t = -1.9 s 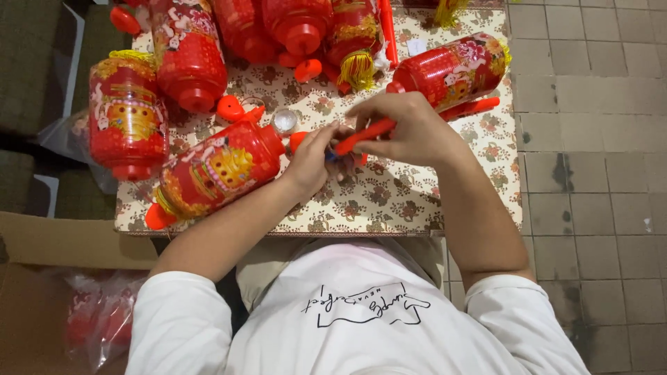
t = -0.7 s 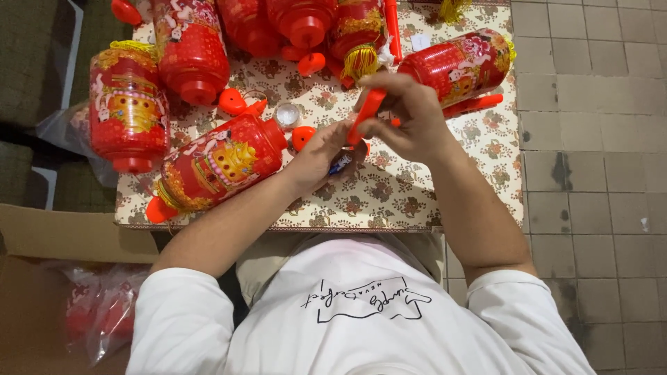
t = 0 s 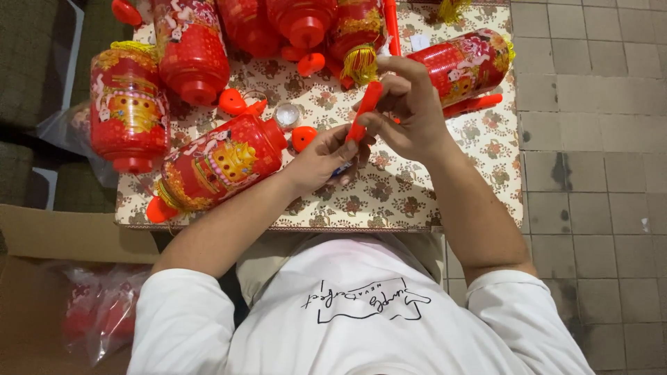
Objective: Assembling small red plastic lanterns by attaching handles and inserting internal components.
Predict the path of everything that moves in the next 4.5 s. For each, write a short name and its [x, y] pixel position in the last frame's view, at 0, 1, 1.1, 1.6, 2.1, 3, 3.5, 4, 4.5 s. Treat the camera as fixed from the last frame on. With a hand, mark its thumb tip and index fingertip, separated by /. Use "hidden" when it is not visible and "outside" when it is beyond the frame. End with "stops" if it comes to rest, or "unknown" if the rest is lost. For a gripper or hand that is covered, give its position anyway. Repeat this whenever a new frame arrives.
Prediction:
red plastic lantern handle: [365, 111] [357, 114] [355, 114] [344, 111] [334, 131] [337, 129] [336, 119] [336, 118] [335, 112]
crumpled white tissue: [384, 51] [384, 51] [384, 51] [384, 51] [384, 51] [383, 79] [359, 120] [353, 117] [361, 98]
left hand: [355, 143]/[369, 142] [365, 171]/[362, 153] [366, 174]/[358, 157] [341, 123]/[333, 98] [343, 135]/[349, 115] [347, 133]/[350, 115] [340, 127]/[339, 109] [340, 126]/[341, 107] [337, 119]/[331, 96]
right hand: [361, 117]/[378, 66] [362, 120]/[360, 107] [358, 121]/[343, 96] [351, 126]/[343, 109] [357, 114]/[355, 93] [368, 118]/[360, 109] [365, 126]/[365, 135] [355, 119]/[353, 105] [357, 112]/[359, 87]

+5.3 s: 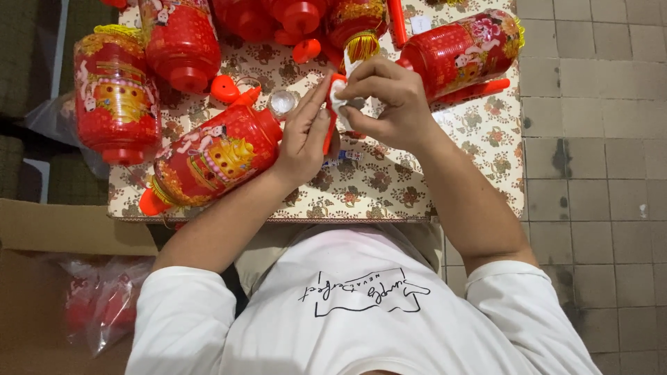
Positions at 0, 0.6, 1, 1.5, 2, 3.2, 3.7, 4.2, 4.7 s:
red plastic lantern handle: [331, 115] [326, 118] [328, 122] [320, 126] [321, 129] [322, 121] [322, 128] [326, 122] [324, 129]
crumpled white tissue: [342, 98] [332, 97] [337, 103] [319, 117] [320, 115] [323, 127] [325, 100] [323, 110] [322, 117]
left hand: [325, 110]/[330, 72] [306, 104]/[333, 79] [317, 120]/[337, 80] [298, 119]/[327, 83] [303, 125]/[329, 86] [311, 130]/[331, 87] [311, 126]/[326, 79] [309, 118]/[324, 72] [301, 125]/[324, 80]
right hand: [340, 105]/[338, 95] [334, 114]/[326, 108] [333, 111]/[328, 108] [327, 130]/[319, 130] [327, 127]/[316, 122] [325, 138]/[317, 137] [330, 112]/[323, 109] [327, 122]/[319, 118] [331, 125]/[322, 124]

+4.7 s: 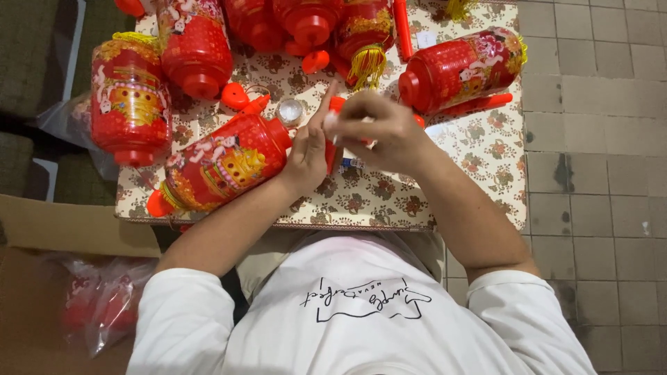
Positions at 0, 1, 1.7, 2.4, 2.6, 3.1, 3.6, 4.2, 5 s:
red plastic lantern handle: [332, 135] [338, 132] [334, 121] [332, 119] [333, 117] [341, 130] [337, 124] [341, 106] [331, 128]
crumpled white tissue: [331, 124] [346, 97] [348, 101] [329, 124] [327, 157] [347, 115] [360, 110] [351, 105] [335, 120]
left hand: [311, 131]/[334, 89] [334, 118]/[339, 87] [354, 143]/[335, 77] [291, 108]/[341, 79] [299, 104]/[346, 73] [332, 124]/[347, 104] [345, 136]/[347, 93] [338, 119]/[345, 89] [318, 119]/[347, 91]
right hand: [340, 133]/[331, 131] [347, 110]/[343, 100] [342, 112]/[346, 99] [331, 133]/[328, 129] [333, 165]/[328, 165] [349, 126]/[348, 124] [354, 115]/[352, 108] [349, 111]/[348, 105] [337, 130]/[336, 122]

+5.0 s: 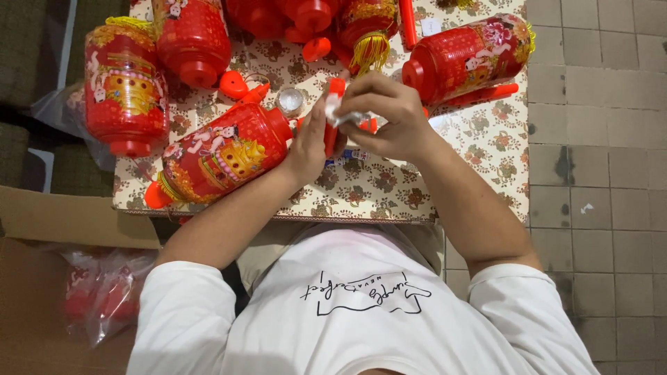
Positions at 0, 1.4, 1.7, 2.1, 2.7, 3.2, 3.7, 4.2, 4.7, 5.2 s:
red plastic lantern handle: [332, 118] [334, 109] [339, 122] [337, 122] [332, 120] [333, 118] [323, 135] [325, 135] [324, 129] [325, 128]
crumpled white tissue: [337, 109] [320, 141] [330, 129] [333, 118] [328, 124] [324, 148] [321, 154] [327, 125] [328, 120] [328, 131]
left hand: [319, 108]/[348, 79] [288, 96]/[343, 65] [305, 94]/[356, 76] [301, 83]/[356, 74] [308, 83]/[361, 74] [317, 92]/[351, 78] [325, 86]/[350, 88] [296, 89]/[343, 95] [313, 97]/[342, 86] [310, 88]/[336, 83]
right hand: [338, 120]/[337, 112] [329, 145]/[325, 145] [335, 144]/[331, 143] [340, 128]/[337, 124] [332, 138]/[333, 135] [330, 155]/[327, 150] [329, 161]/[326, 162] [334, 135]/[332, 137] [334, 130]/[333, 129] [334, 142]/[333, 141]

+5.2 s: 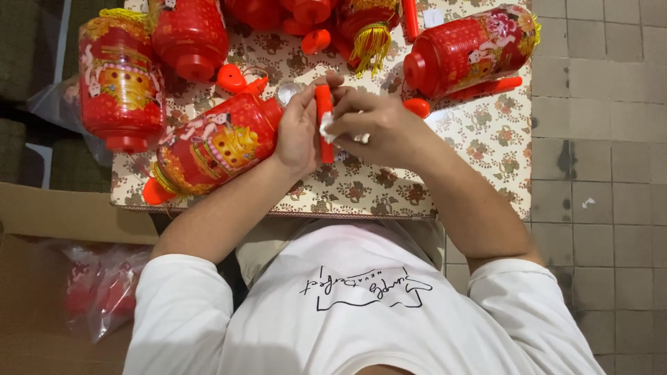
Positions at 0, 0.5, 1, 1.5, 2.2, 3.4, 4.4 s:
red plastic lantern handle: [325, 124] [336, 124] [344, 121] [339, 115] [352, 98] [355, 94] [357, 91]
crumpled white tissue: [328, 127] [341, 98] [335, 123] [338, 125] [394, 80] [380, 75] [367, 71]
left hand: [310, 82]/[336, 78] [320, 87]/[346, 60] [323, 85]/[346, 63] [332, 94]/[339, 71] [351, 105]/[343, 95] [343, 115]/[340, 100] [349, 108]/[350, 106]
right hand: [334, 138]/[333, 137] [340, 110]/[340, 103] [338, 131]/[333, 129] [345, 136]/[338, 135] [375, 90]/[372, 79] [402, 43]/[367, 50] [376, 70]/[370, 26]

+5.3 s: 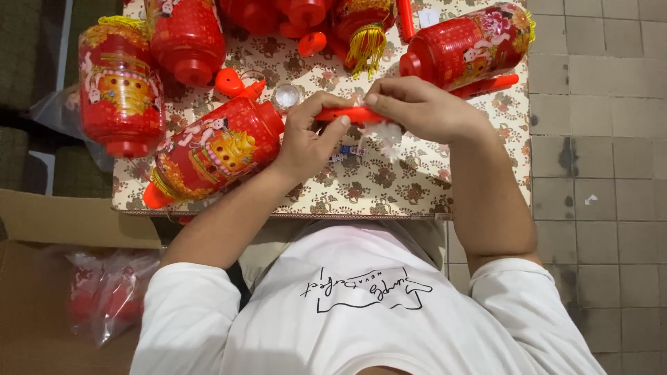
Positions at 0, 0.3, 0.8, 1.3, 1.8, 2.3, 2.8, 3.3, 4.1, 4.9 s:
red plastic lantern handle: [352, 115] [355, 108] [344, 107] [336, 100] [345, 106] [348, 110] [346, 123] [339, 107] [335, 97] [336, 109]
crumpled white tissue: [386, 133] [369, 110] [366, 119] [358, 106] [359, 102] [362, 111] [360, 125] [352, 110] [350, 101] [347, 103]
left hand: [347, 112]/[351, 105] [341, 111]/[345, 100] [341, 105]/[340, 104] [330, 97]/[333, 92] [338, 107]/[339, 97] [342, 109]/[345, 100] [337, 113]/[338, 100] [336, 107]/[338, 101] [340, 104]/[330, 88] [337, 105]/[335, 101]
right hand: [372, 97]/[370, 115] [374, 72]/[349, 72] [355, 106]/[359, 106] [370, 90]/[346, 86] [368, 106]/[353, 80] [365, 99]/[348, 92] [360, 120]/[347, 106] [354, 113]/[342, 89] [360, 109]/[348, 88] [352, 111]/[336, 91]

